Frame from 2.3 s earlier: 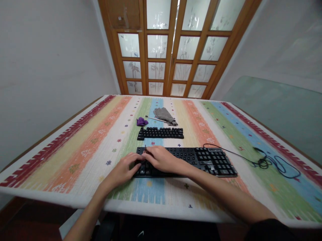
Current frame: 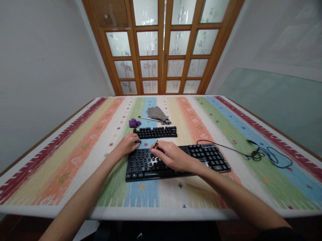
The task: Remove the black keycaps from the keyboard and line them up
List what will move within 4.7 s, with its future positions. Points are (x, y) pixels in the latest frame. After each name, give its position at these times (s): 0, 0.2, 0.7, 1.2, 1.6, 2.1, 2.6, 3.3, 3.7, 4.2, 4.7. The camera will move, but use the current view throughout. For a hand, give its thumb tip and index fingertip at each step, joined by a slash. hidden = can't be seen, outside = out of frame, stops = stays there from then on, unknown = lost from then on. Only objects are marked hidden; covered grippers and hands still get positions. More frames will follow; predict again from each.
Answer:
small metal prying tool: (155, 145) (156, 145) (156, 146) (156, 148) (151, 154) (143, 153) (148, 146) (156, 146) (157, 146) stops
black keycap: hidden hidden hidden hidden hidden hidden (141, 167) (146, 163) (143, 143) (141, 140) (141, 139)
left hand: (139, 143)/(140, 144) (138, 142)/(140, 144) (139, 142)/(140, 142) (137, 142)/(140, 141) (134, 160)/(136, 158) (133, 166)/(136, 162) (140, 171)/(143, 153) (146, 166)/(146, 163) (142, 145)/(142, 144) (141, 141)/(143, 141) (141, 141)/(143, 139)
right hand: (152, 151)/(154, 156) (152, 151)/(154, 156) (153, 152)/(154, 157) (151, 155)/(152, 159) (147, 161)/(146, 163) (140, 160)/(143, 164) (144, 151)/(145, 157) (152, 152)/(152, 158) (153, 151)/(154, 157) (153, 154)/(155, 159) (153, 155)/(154, 160)

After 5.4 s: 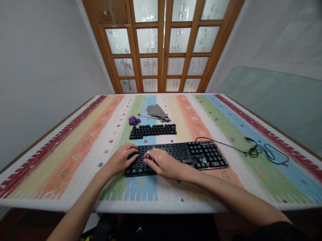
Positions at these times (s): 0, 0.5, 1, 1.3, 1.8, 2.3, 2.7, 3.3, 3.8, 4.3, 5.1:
small metal prying tool: (148, 154) (151, 143) (159, 139) (162, 139) (163, 140) (163, 141) (163, 141) (163, 143) (162, 149) (150, 153) (162, 139)
black keycap: hidden hidden (149, 159) (150, 157) (145, 140) (145, 138) stops
left hand: (137, 155)/(139, 154) (138, 156)/(140, 153) (151, 164)/(152, 147) (151, 160)/(150, 156) (145, 143)/(145, 142) (146, 140)/(146, 139) (146, 140)/(145, 140) (144, 139)/(145, 137) (141, 147)/(140, 147) (140, 158)/(139, 156) (156, 166)/(156, 148)
right hand: (145, 161)/(146, 163) (147, 146)/(149, 152) (155, 144)/(154, 150) (157, 143)/(157, 151) (159, 144)/(159, 151) (159, 147)/(160, 153) (158, 148)/(159, 153) (159, 149)/(159, 154) (159, 155)/(157, 158) (147, 157)/(149, 159) (159, 144)/(158, 151)

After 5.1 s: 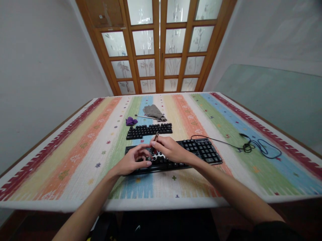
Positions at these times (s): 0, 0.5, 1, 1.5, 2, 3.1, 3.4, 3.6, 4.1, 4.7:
small metal prying tool: (155, 138) (161, 139) (164, 138) (164, 140) (165, 140) (164, 141) (164, 142) (165, 146) (158, 150) (153, 142)
black keycap: (149, 159) (150, 156) (145, 139) (143, 137) stops
left hand: (151, 164)/(151, 147) (151, 159)/(149, 156) (145, 140)/(145, 140) (145, 137)/(144, 139) (144, 137)/(145, 137) (142, 138)/(143, 135) (143, 139)/(144, 136) (140, 139)/(142, 136) (139, 162)/(140, 155) (140, 162)/(142, 157)
right hand: (152, 143)/(152, 149) (156, 143)/(156, 149) (159, 144)/(159, 150) (159, 145)/(160, 151) (160, 145)/(160, 152) (159, 147)/(160, 153) (160, 148)/(159, 153) (160, 152)/(159, 155) (155, 155)/(154, 159) (150, 145)/(152, 151)

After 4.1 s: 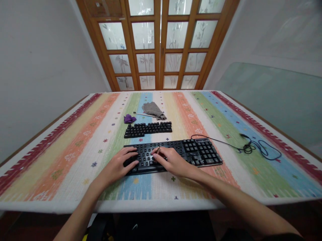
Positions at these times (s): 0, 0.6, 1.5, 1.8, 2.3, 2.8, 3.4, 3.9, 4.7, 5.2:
small metal prying tool: (157, 151) (152, 141) (165, 139) (166, 138) (169, 138) (169, 138) (169, 140) (167, 149) (159, 139) (169, 136)
black keycap: hidden hidden (154, 157) (153, 153) (147, 136) stops
left hand: (137, 162)/(139, 155) (138, 162)/(140, 157) (155, 160)/(153, 157) (153, 155)/(151, 153) (147, 138)/(147, 138) (147, 137)/(147, 138) (146, 136)/(146, 135) (142, 153)/(143, 151) (143, 156)/(144, 149) (161, 159)/(159, 146)
right hand: (154, 156)/(153, 159) (149, 145)/(151, 151) (160, 144)/(158, 150) (161, 143)/(160, 149) (164, 143)/(164, 150) (164, 144)/(163, 150) (165, 145)/(165, 152) (164, 152)/(161, 156) (156, 143)/(156, 149) (164, 141)/(161, 146)

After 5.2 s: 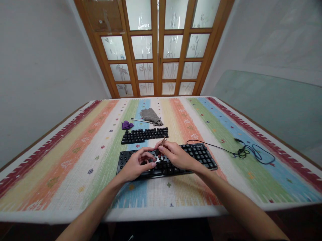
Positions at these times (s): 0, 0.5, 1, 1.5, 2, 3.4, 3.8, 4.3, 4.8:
small metal prying tool: (163, 142) (164, 143) (167, 144) (169, 144) (169, 145) (169, 153) (163, 156) (155, 149) (164, 142)
black keycap: (153, 161) (153, 158) (147, 143) (146, 141) stops
left hand: (156, 165)/(154, 152) (154, 162)/(152, 159) (147, 145)/(147, 145) (147, 143)/(147, 144) (146, 143)/(147, 143) (140, 154)/(141, 151) (141, 169)/(142, 166) (143, 167)/(143, 167) (154, 168)/(154, 155)
right hand: (158, 147)/(156, 152) (160, 148)/(158, 153) (163, 147)/(161, 152) (165, 148)/(163, 153) (165, 149)/(163, 154) (167, 158)/(163, 160) (160, 160)/(158, 164) (153, 154)/(155, 159) (160, 147)/(159, 153)

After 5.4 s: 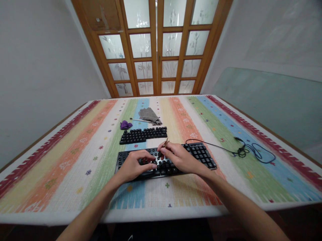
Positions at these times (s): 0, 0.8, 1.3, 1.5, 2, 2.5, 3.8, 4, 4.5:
small metal prying tool: (166, 143) (173, 139) (172, 141) (172, 141) (173, 142) (173, 142) (160, 152) (158, 148) (167, 142)
black keycap: (154, 162) (153, 153) (148, 142) stops
left hand: (157, 166)/(155, 161) (153, 156)/(150, 154) (148, 144)/(147, 144) (148, 144)/(146, 145) (148, 142)/(145, 144) (148, 141)/(146, 142) (143, 162)/(144, 157) (143, 161)/(144, 158) (156, 170)/(158, 151)
right hand: (161, 149)/(159, 154) (167, 144)/(164, 149) (167, 147)/(164, 151) (168, 147)/(164, 150) (168, 147)/(165, 151) (168, 148)/(165, 152) (157, 158)/(157, 162) (156, 153)/(158, 159) (162, 147)/(161, 153)

